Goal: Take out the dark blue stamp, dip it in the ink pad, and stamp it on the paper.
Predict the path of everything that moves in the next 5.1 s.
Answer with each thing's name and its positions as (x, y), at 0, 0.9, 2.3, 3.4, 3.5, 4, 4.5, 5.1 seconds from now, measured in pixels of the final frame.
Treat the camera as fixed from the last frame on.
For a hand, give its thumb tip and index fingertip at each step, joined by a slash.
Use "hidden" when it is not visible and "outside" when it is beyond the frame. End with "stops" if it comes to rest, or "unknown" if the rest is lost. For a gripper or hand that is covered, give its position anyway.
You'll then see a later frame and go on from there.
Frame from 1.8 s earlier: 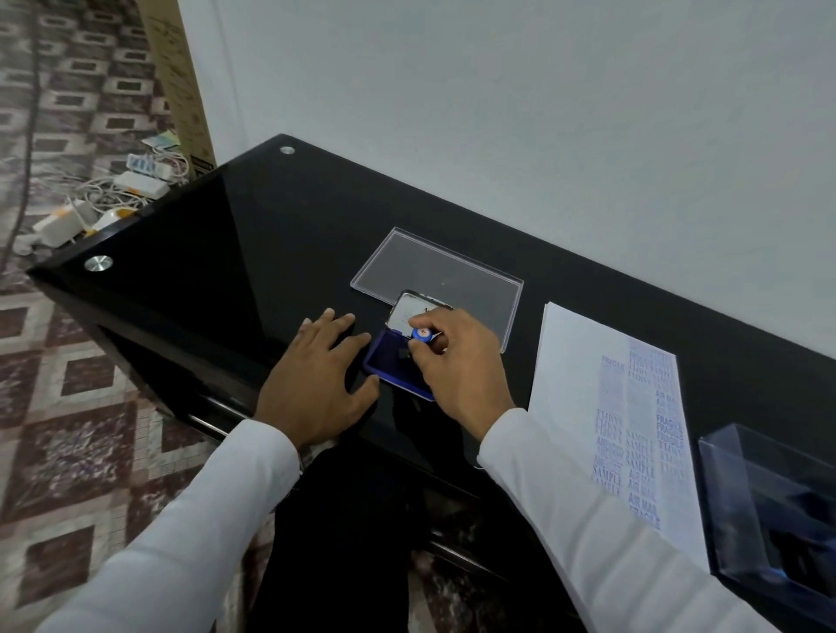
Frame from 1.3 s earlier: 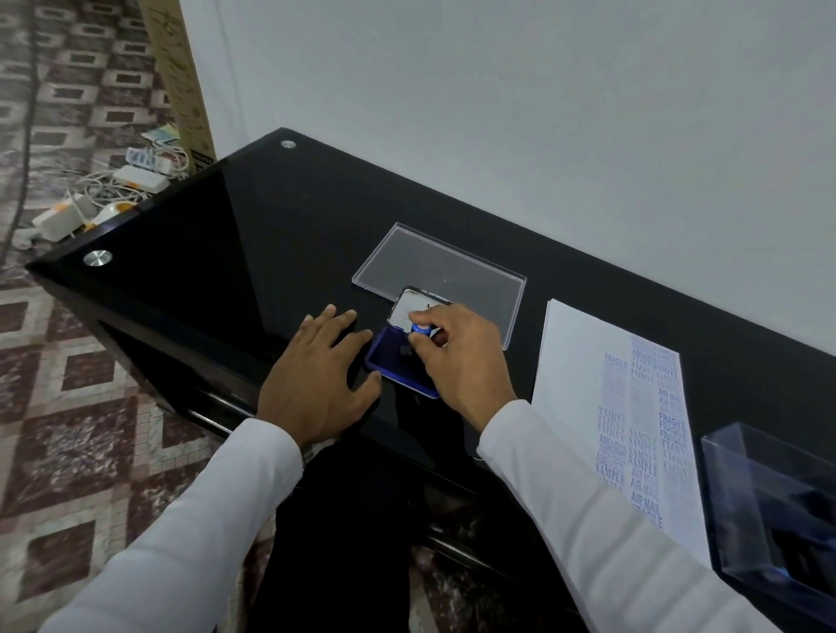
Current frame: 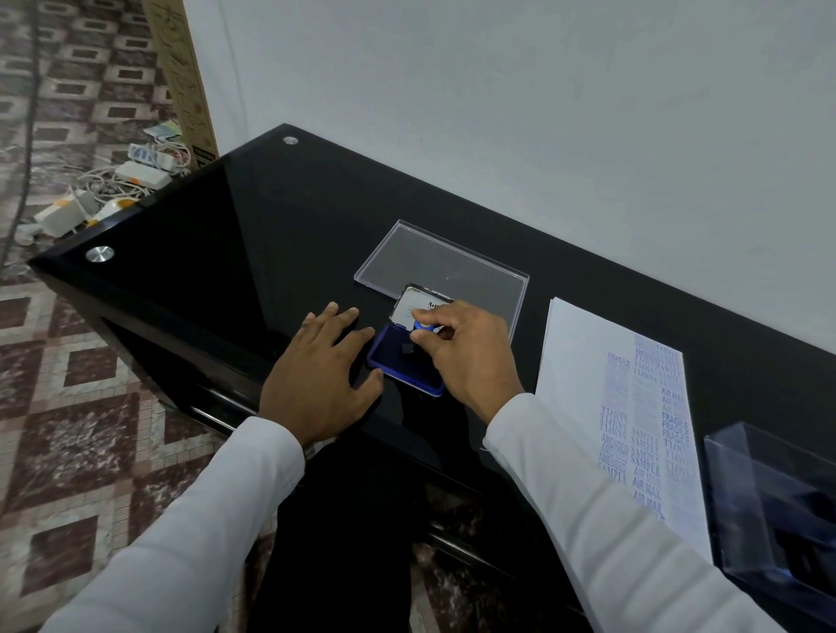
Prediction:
black rubber stamp with dark blue cap: (422, 333) (422, 332) (422, 332) (422, 334) (423, 335) (423, 333) (431, 333) (582, 359)
left hand: (380, 370)/(370, 327) (380, 369)/(369, 327) (381, 369)/(370, 327) (380, 369)/(369, 327) (380, 370)/(369, 327) (381, 368)/(370, 326) (383, 364)/(372, 318) (528, 378)/(518, 329)
right hand: (418, 328)/(418, 309) (417, 327)/(417, 307) (417, 329)/(418, 312) (417, 331)/(419, 315) (416, 334)/(419, 319) (418, 333)/(419, 311) (427, 331)/(427, 307) (583, 352)/(583, 333)

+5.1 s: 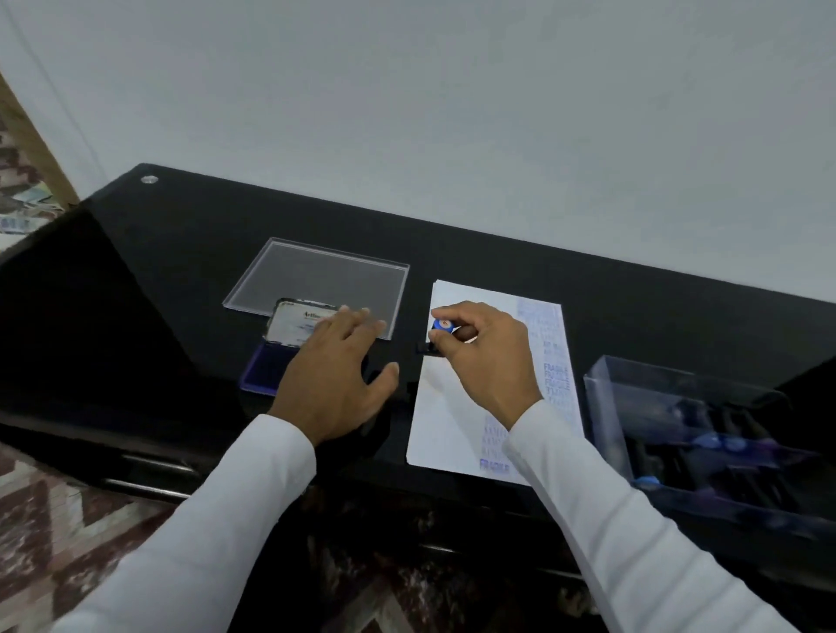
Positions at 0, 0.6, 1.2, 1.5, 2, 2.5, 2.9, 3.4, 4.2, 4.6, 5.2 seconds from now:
black rubber stamp with dark blue cap: (439, 334) (525, 320) (515, 301) stops
left hand: (395, 363)/(382, 319) (481, 338)/(469, 301) (484, 326)/(470, 298) stops
right hand: (437, 327)/(436, 309) (523, 308)/(527, 294) (513, 291)/(516, 277) (510, 290)/(512, 277) stops

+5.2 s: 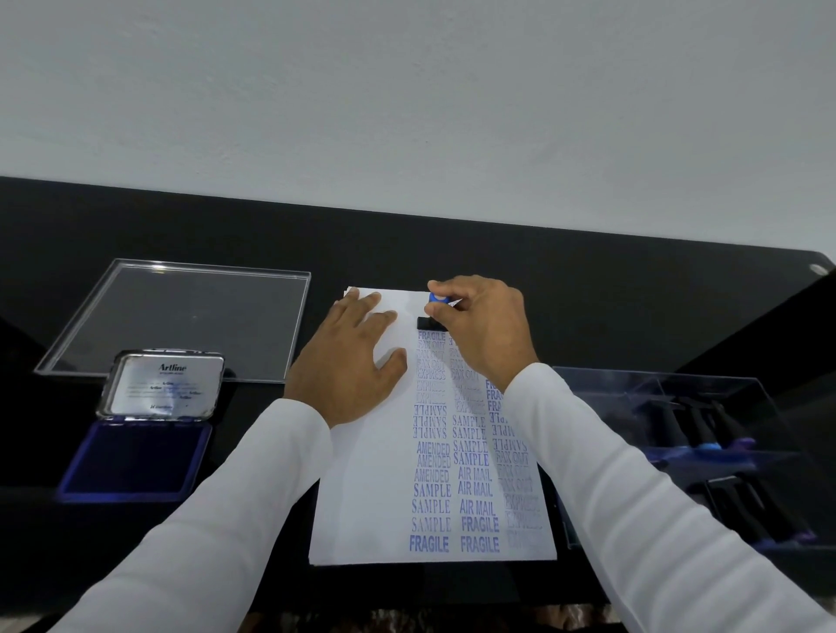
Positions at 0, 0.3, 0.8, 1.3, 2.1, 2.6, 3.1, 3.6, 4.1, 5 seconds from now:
black rubber stamp with dark blue cap: (436, 311) (437, 310) (437, 312) (437, 312) (456, 301) (486, 310) (486, 310) (486, 311) (481, 313) (319, 355)
left hand: (406, 346)/(391, 307) (407, 346)/(391, 306) (406, 346)/(391, 308) (406, 348)/(390, 309) (405, 344)/(392, 306) (405, 346)/(392, 308) (403, 346)/(391, 308) (405, 346)/(392, 307) (406, 346)/(392, 309) (235, 409)/(221, 350)
right hand: (429, 300)/(434, 283) (429, 299)/(434, 279) (430, 302)/(432, 287) (428, 303)/(433, 288) (459, 285)/(461, 272) (508, 284)/(500, 287) (508, 286)/(501, 288) (506, 286)/(499, 287) (502, 289)/(494, 290) (332, 323)/(327, 320)

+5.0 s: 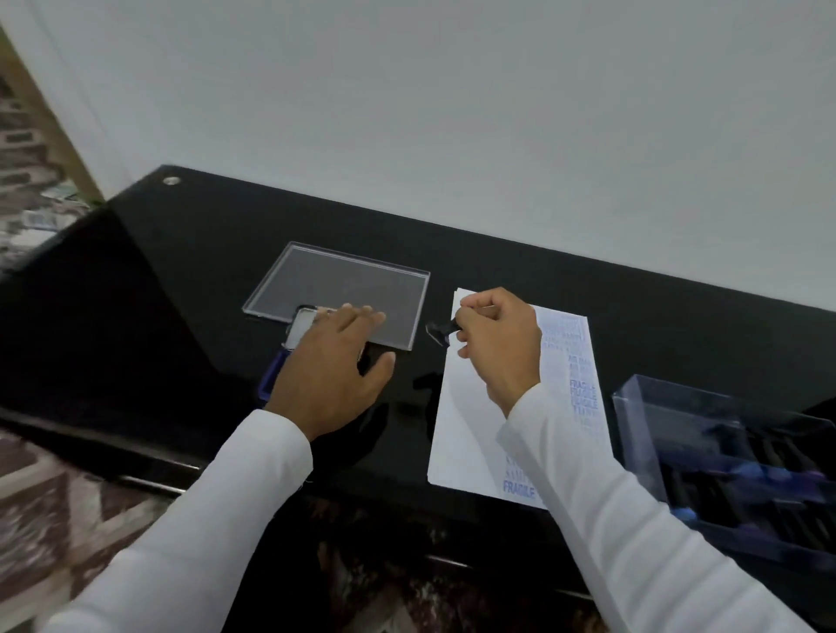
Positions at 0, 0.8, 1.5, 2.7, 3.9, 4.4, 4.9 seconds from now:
black rubber stamp with dark blue cap: (452, 328) (311, 360) stops
left hand: (389, 354)/(380, 312) (266, 404)/(254, 353) (266, 403)/(256, 362) stops
right hand: (465, 305)/(463, 301) (302, 358)/(302, 336) (298, 356)/(299, 336) (302, 369)/(304, 360) (301, 357)/(301, 334) (300, 356)/(300, 334) (302, 366)/(304, 357)

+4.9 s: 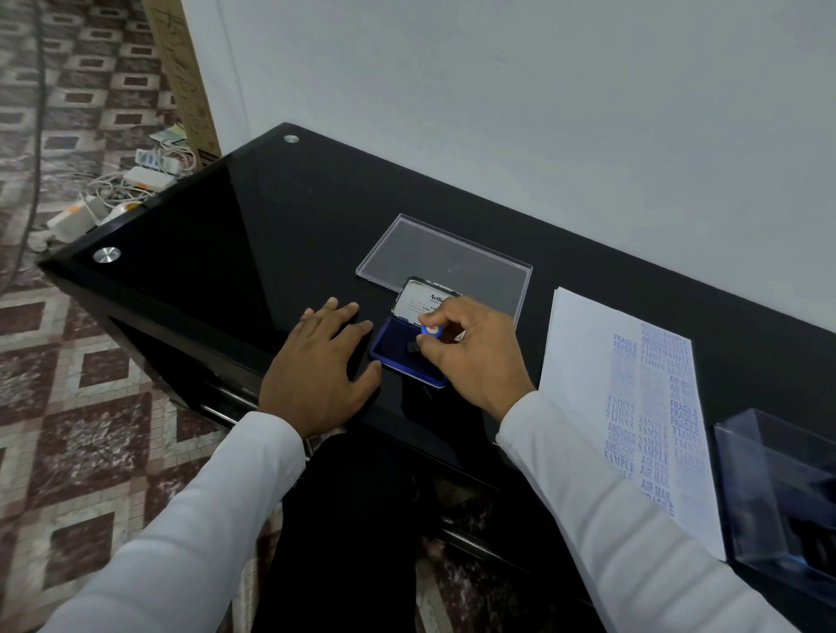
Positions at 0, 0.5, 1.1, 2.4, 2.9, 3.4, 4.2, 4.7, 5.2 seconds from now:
black rubber stamp with dark blue cap: (428, 334) (426, 328) (427, 330) (492, 329) (638, 355) (677, 337) (649, 320) stops
left hand: (378, 362)/(366, 322) (377, 361)/(366, 322) (378, 361)/(367, 321) (441, 352)/(428, 309) (583, 373)/(566, 331) (617, 351)/(606, 315) (609, 340)/(598, 310) stops
right hand: (423, 334)/(426, 326) (424, 324)/(425, 301) (425, 327)/(424, 307) (490, 327)/(492, 302) (643, 346)/(645, 329) (681, 328)/(683, 314) (651, 309)/(655, 295) (648, 310)/(650, 296) (646, 311)/(647, 301)

